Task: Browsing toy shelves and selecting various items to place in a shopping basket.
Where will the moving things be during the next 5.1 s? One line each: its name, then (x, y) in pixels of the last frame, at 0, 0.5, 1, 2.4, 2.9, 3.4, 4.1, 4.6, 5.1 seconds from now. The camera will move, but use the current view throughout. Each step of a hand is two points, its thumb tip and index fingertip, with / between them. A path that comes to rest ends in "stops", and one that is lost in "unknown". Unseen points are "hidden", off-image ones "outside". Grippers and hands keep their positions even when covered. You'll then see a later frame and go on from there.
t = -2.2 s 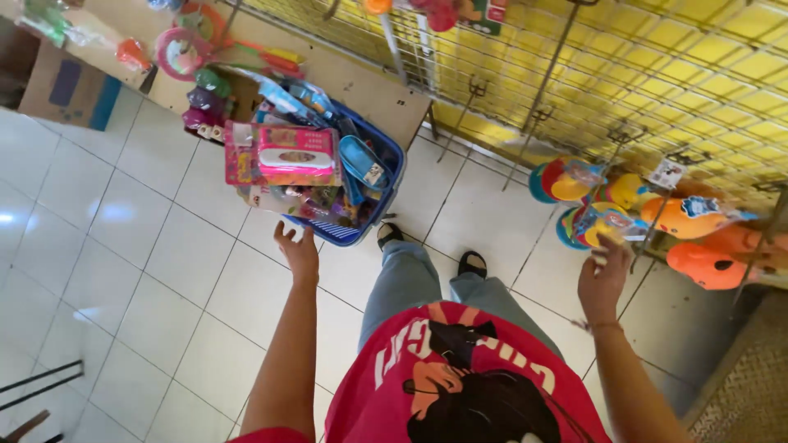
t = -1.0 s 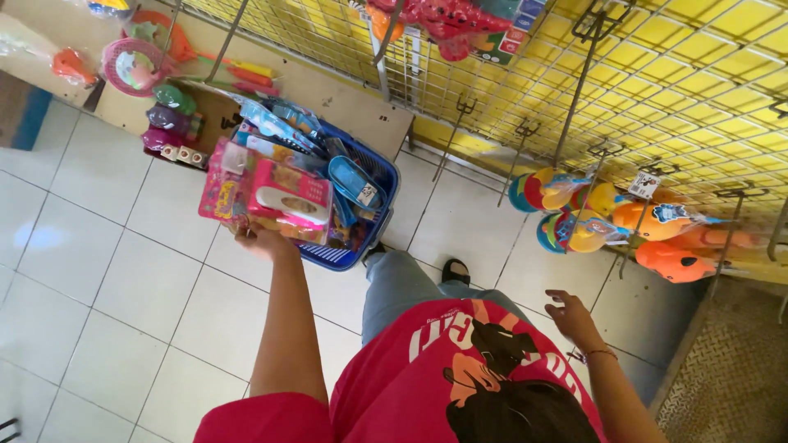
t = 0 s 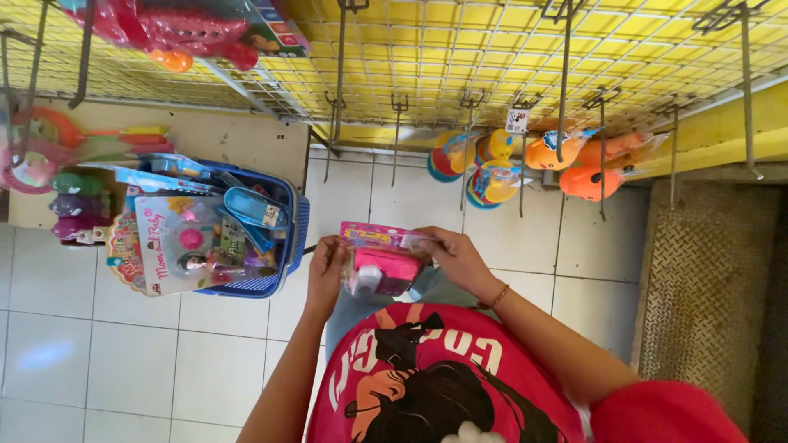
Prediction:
pink toy telephone pack: (384, 260) (376, 234) (375, 183) outside outside outside outside stops
Mom and Baby doll pack: (187, 244) (187, 244) (187, 244) (187, 244) (187, 244) (187, 244) (104, 268) (132, 271) (127, 280)
left hand: (341, 249)/(344, 246) (331, 225)/(337, 225) (304, 204)/(297, 177) unknown
right hand: (423, 245)/(413, 236) (422, 228)/(416, 218) (422, 227)/(433, 173) outside outside outside (423, 211)/(422, 185) (491, 243)/(489, 229) (475, 242)/(472, 230)

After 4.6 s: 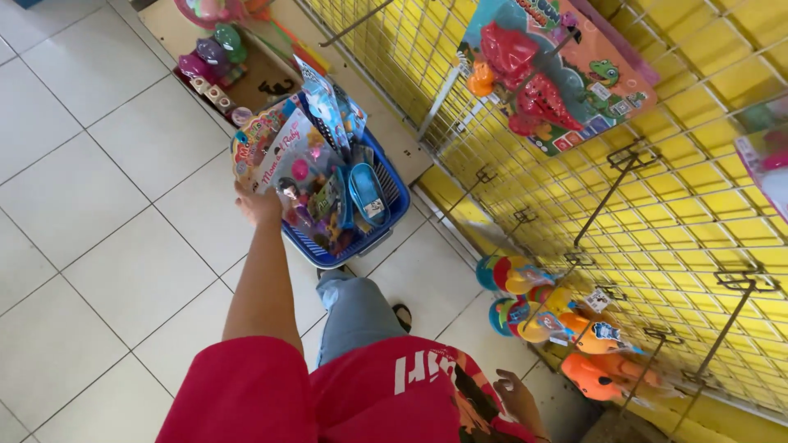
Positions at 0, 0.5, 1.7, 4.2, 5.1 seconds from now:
white-faced xylophone toy pack: (323, 105) (323, 105) (323, 105) (577, 318) (757, 418)
Mom and Baby doll pack: (299, 172) (308, 182) (303, 180) hidden (478, 235)
left hand: (269, 191)/(233, 181) (274, 195)/(268, 189) (269, 203)/(261, 196) unknown
right hand: (496, 383)/(499, 370) (489, 373)/(491, 361) (492, 380)/(492, 369) (520, 332)/(526, 308) (604, 399)/(675, 383)

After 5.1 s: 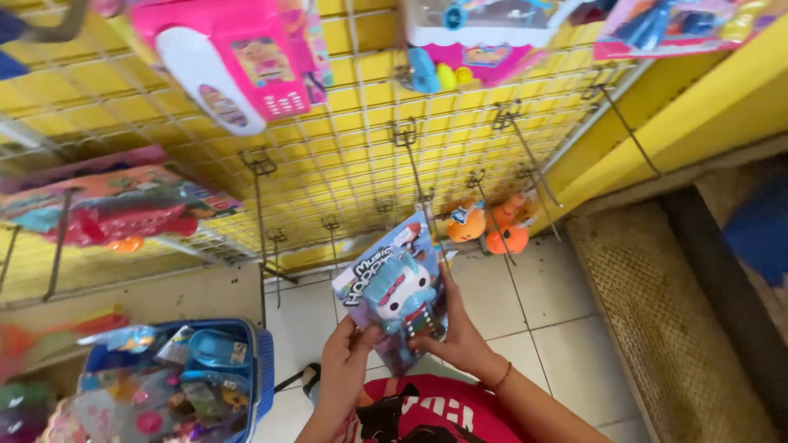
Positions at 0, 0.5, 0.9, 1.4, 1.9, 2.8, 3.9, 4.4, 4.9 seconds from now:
white-faced xylophone toy pack: (396, 293) (575, 256) (623, 224) (541, 245) (541, 259) (534, 256) (376, 179) (328, 112) (330, 100)
left hand: (377, 330)/(379, 319) (395, 333)/(393, 305) (392, 342)/(391, 319) (386, 339)/(386, 318) (396, 331)/(393, 309) (399, 333)/(398, 310) (398, 330)/(395, 304) (380, 337)/(374, 314) (374, 340)/(367, 318)
right hand: (415, 336)/(444, 266) (544, 289)/(590, 246) (593, 254)/(639, 221) (526, 275)/(564, 231) (530, 289)/(552, 243) (521, 284)/(554, 241) (393, 238)/(430, 184) (339, 194)/(382, 140) (330, 177)/(379, 128)

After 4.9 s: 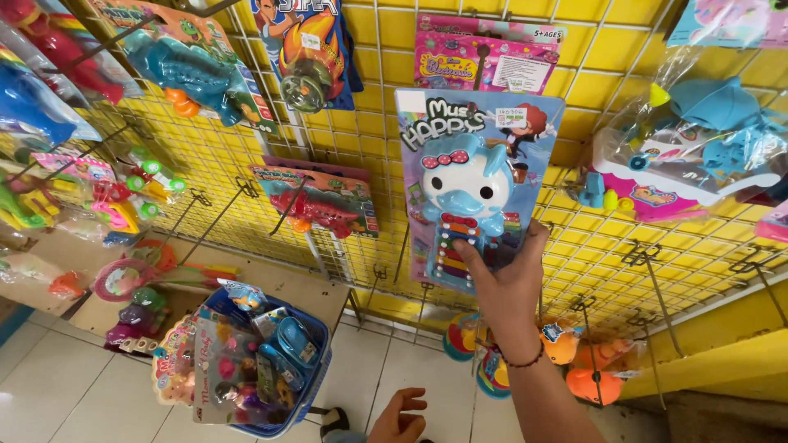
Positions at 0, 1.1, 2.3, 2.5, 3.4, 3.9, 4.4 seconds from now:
white-faced xylophone toy pack: (470, 191) (336, 231) stops
orange-faced xylophone toy pack: (243, 295) (243, 295) (232, 304) (250, 305) (234, 333) (336, 382) (464, 230)
left hand: (421, 418)/(419, 394) (359, 402)/(352, 376) (266, 320)/(258, 297) (272, 315)/(275, 295) (237, 354)/(244, 335) (315, 380)/(308, 354) (355, 402)/(347, 366)
right hand: (458, 245)/(509, 221) (511, 262)/(550, 246) outside/(430, 428) outside/(438, 442) (389, 413)/(383, 385) (388, 410)/(391, 385) (486, 280)/(530, 247)

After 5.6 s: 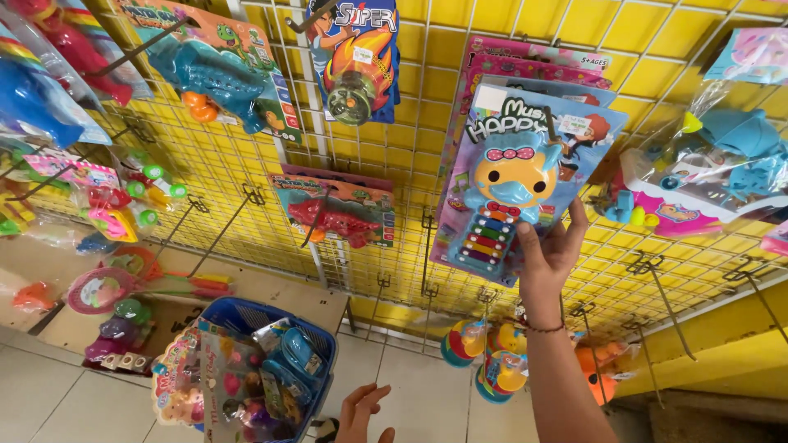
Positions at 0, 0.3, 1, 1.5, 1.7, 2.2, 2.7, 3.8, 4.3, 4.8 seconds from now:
orange-faced xylophone toy pack: (517, 185) (519, 161) (525, 227) stops
Mom and Baby doll pack: (238, 386) (238, 386) (248, 378) (250, 385) (251, 383) (265, 371) (241, 378) (400, 317) (392, 301) (348, 322)
left hand: (389, 418)/(384, 389) (376, 419)/(370, 375) (236, 401)/(215, 398) (220, 404)/(218, 400) (219, 403)/(217, 400) (267, 408)/(260, 394) (167, 439)/(172, 428) (182, 421)/(152, 437) (242, 395)/(211, 396) (269, 350)/(276, 346)
right hand: (523, 224)/(570, 194) (520, 219)/(566, 187) (475, 422)/(476, 405) (479, 425)/(477, 408) (466, 440)/(457, 424) (454, 431)/(449, 414) (406, 408)/(399, 389) (413, 352)/(417, 350) (400, 324)/(399, 321) (354, 344)/(348, 325)

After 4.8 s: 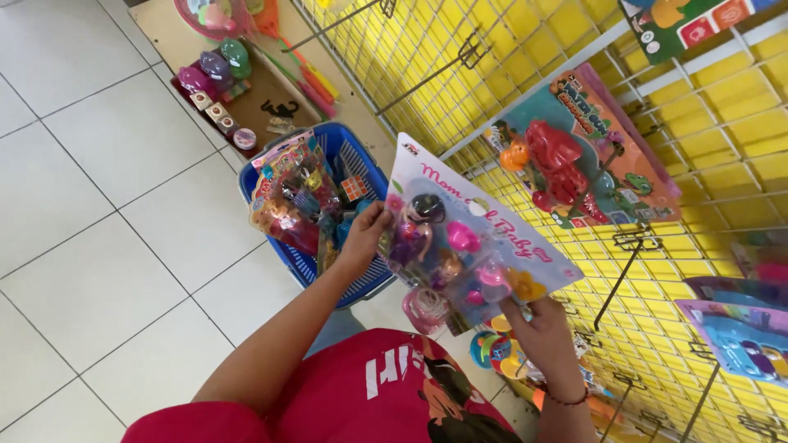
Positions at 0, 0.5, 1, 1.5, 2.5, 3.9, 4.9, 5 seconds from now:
Mom and Baby doll pack: (465, 244) (393, 235) (432, 168) (403, 137) (394, 114) (459, 91) (473, 109) (473, 109)
blue plastic shopping basket: (323, 215) (323, 215) (330, 221) (319, 220) (322, 224) (328, 216) (352, 194) (352, 194)
colorful scalloped toy pack: (293, 194) (293, 194) (293, 194) (293, 194) (293, 194) (293, 194) (320, 182) (318, 185)
left hand: (390, 213)/(397, 215) (347, 237)/(350, 230) (306, 269)/(291, 266) (292, 275)/(281, 272) (293, 277)/(278, 275) (301, 273)/(286, 266) (293, 189)/(284, 174) (292, 195)/(293, 178)
right hand: (505, 298)/(507, 274) (454, 271)/(463, 265) (486, 228)/(494, 214) (451, 189)/(454, 176) (432, 165)/(435, 156) (474, 135)/(480, 130) (414, 321)/(408, 307) (417, 314)/(412, 302)

